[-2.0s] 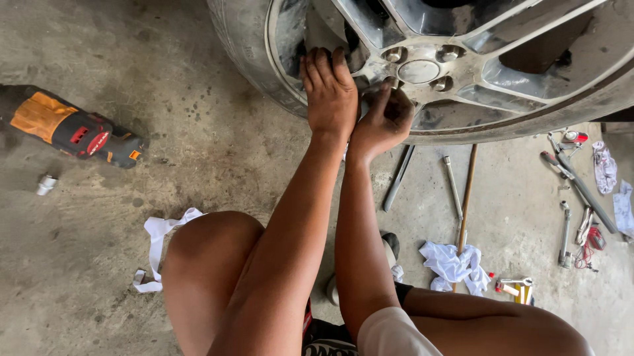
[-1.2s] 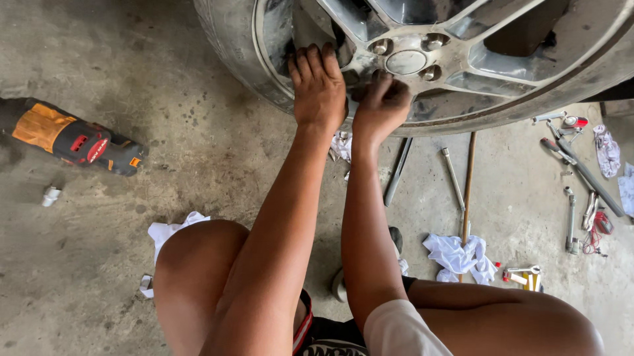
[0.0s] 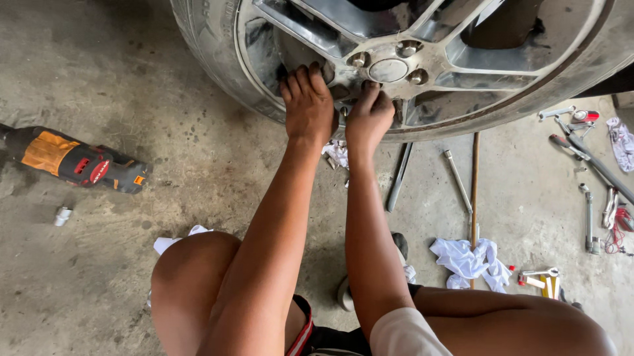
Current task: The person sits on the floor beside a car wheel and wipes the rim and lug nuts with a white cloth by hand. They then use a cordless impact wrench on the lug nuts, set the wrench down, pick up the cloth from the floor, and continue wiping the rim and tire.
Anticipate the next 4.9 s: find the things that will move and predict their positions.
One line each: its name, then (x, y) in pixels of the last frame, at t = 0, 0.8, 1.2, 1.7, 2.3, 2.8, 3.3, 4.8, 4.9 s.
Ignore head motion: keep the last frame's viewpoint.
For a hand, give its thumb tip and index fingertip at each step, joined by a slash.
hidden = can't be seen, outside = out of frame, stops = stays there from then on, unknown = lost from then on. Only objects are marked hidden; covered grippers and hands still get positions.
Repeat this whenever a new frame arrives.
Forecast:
orange and black cordless impact wrench: (71, 159) (71, 159) (71, 159) (71, 159) (71, 159) (71, 159) (71, 159) (80, 148) (113, 159)
car wheel with silver alloy rim: (396, 54) (398, 55) (396, 56) (396, 54) (396, 56) (394, 54) (434, 43) stops
left hand: (322, 93)/(310, 63) (335, 108)/(311, 69) (329, 110)/(312, 67) (331, 113)/(311, 72) (331, 118)/(313, 79) (327, 119)/(318, 89) (320, 158)/(315, 119) (95, 122)/(20, 156) (138, 143)/(90, 161)
right hand: (378, 84)/(365, 91) (376, 85)/(361, 93) (373, 90)/(364, 100) (379, 84)/(366, 93) (369, 91)/(380, 98) (369, 96)/(384, 95) (361, 93)/(373, 93) (268, 145)/(265, 140) (228, 178)/(228, 149)

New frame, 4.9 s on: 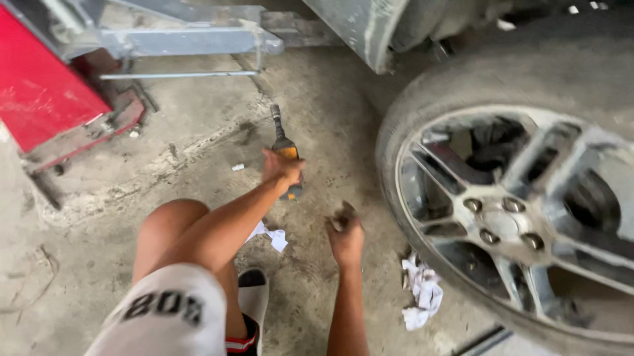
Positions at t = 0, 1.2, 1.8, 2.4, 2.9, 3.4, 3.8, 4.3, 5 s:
orange and black cordless impact wrench: (287, 158) (349, 257) (350, 256) (426, 296) (418, 289) (418, 282) (423, 281) (414, 278) (431, 320)
car wheel with silver alloy rim: (515, 198) (515, 198) (515, 198) (515, 198) (534, 208) (526, 209) stops
left hand: (304, 161)/(276, 153) (355, 138)/(377, 169) (395, 179)/(393, 206) (474, 260)/(467, 276) (451, 231)/(440, 240) (449, 227)/(451, 246) (453, 227)/(455, 247) (471, 233)/(464, 248) (509, 212)/(518, 234)
right hand: (327, 221)/(344, 204) (367, 259)/(349, 248) (329, 257)/(340, 247) (394, 279)/(408, 279) (386, 279)/(400, 276) (395, 282)/(414, 278) (390, 277)/(411, 274) (387, 269)/(397, 262) (410, 287)/(420, 282)

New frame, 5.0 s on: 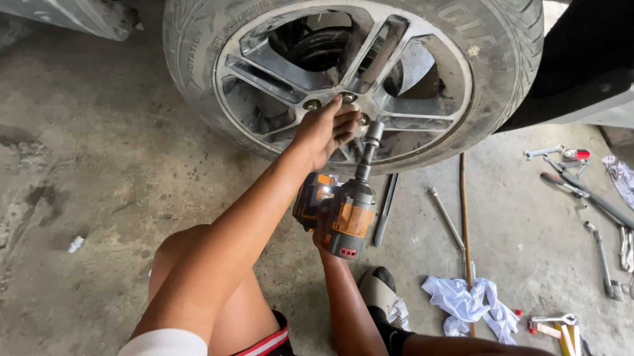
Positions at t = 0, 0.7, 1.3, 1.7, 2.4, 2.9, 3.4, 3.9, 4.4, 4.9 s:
orange and black cordless impact wrench: (350, 215) (352, 200) (348, 192) (344, 170) (337, 175) (336, 175) (347, 175) (349, 176) (346, 203) (321, 198)
left hand: (340, 97)/(356, 109) (344, 93)/(354, 102) (331, 104)/(333, 113) (340, 115)/(343, 120) (352, 148)/(319, 127) (352, 148)/(313, 126) (356, 145)/(319, 124) (361, 147)/(340, 134) (343, 103)/(351, 115) (300, 89)/(306, 104)
right hand: (322, 205)/(325, 194) (326, 201)/(325, 196) (326, 200)/(328, 191) (316, 192)/(323, 186) (315, 195)/(323, 187) (318, 197)/(330, 183) (324, 198)/(334, 186) (333, 199)/(345, 182) (329, 219)/(337, 201) (303, 216)/(304, 199)

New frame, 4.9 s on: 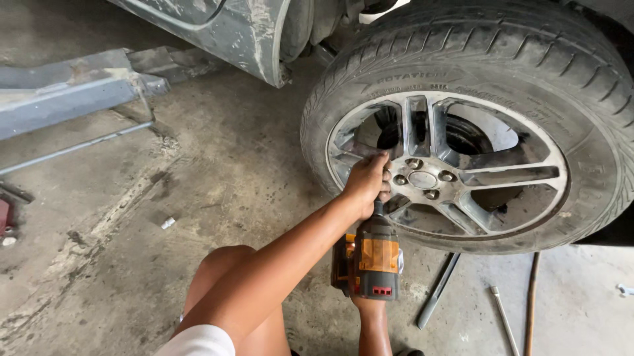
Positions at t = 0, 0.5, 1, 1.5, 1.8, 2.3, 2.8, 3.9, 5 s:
orange and black cordless impact wrench: (374, 253) (362, 252) (359, 255) (363, 249) (384, 242) (373, 226) (370, 224) (377, 225) (389, 262)
car wheel with silver alloy rim: (451, 153) (451, 153) (451, 153) (451, 153) (451, 153) (451, 153) (435, 162) (423, 160) (423, 160)
left hand: (384, 154)/(386, 168) (370, 151)/(372, 163) (363, 153)/(365, 165) (382, 188)/(384, 202) (398, 187)/(403, 198) (387, 176)/(391, 182) (368, 176)/(370, 180) (385, 162)/(402, 181) (409, 203)/(413, 219)
right hand: (351, 265)/(358, 250) (340, 260)/(345, 244) (335, 258)/(343, 244) (340, 254)/(347, 245) (360, 246)/(372, 240) (347, 237)/(355, 235) (355, 240)/(369, 230) (368, 244)/(394, 221) (365, 262)/(373, 258)

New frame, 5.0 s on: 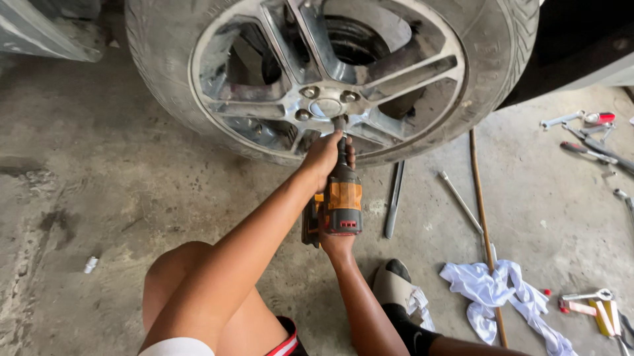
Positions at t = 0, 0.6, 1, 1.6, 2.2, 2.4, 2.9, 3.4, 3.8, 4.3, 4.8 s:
left hand: (339, 129)/(349, 143) (339, 127)/(350, 136) (340, 122)/(348, 128) (352, 154)/(342, 160) (355, 162)/(323, 151) (354, 164)/(323, 151) (355, 162)/(323, 148) (352, 160)/(325, 147) (348, 159)/(322, 149) (348, 159)/(320, 144) (337, 116)/(342, 128)

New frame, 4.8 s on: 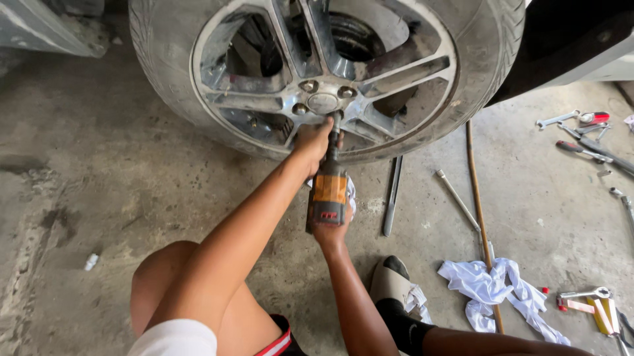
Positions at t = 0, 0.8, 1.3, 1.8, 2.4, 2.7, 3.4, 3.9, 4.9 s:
orange and black cordless impact wrench: (329, 190) (354, 168) (355, 167) (354, 172) (301, 188) (301, 182) (304, 179) (300, 186) (332, 166)
left hand: (334, 114)/(340, 126) (345, 108)/(352, 114) (331, 113)/(344, 118) (353, 110)/(360, 117) (305, 125)/(312, 132) (306, 120)/(313, 130) (312, 134)/(314, 134) (307, 125)/(309, 130) (323, 94)/(330, 100)
right hand: (312, 200)/(322, 184) (331, 188)/(338, 180) (333, 186)/(341, 172) (346, 192)/(352, 172) (287, 201)/(293, 191) (284, 198)/(292, 188) (284, 196)/(289, 187) (289, 203)/(296, 185) (304, 189)/(310, 176)

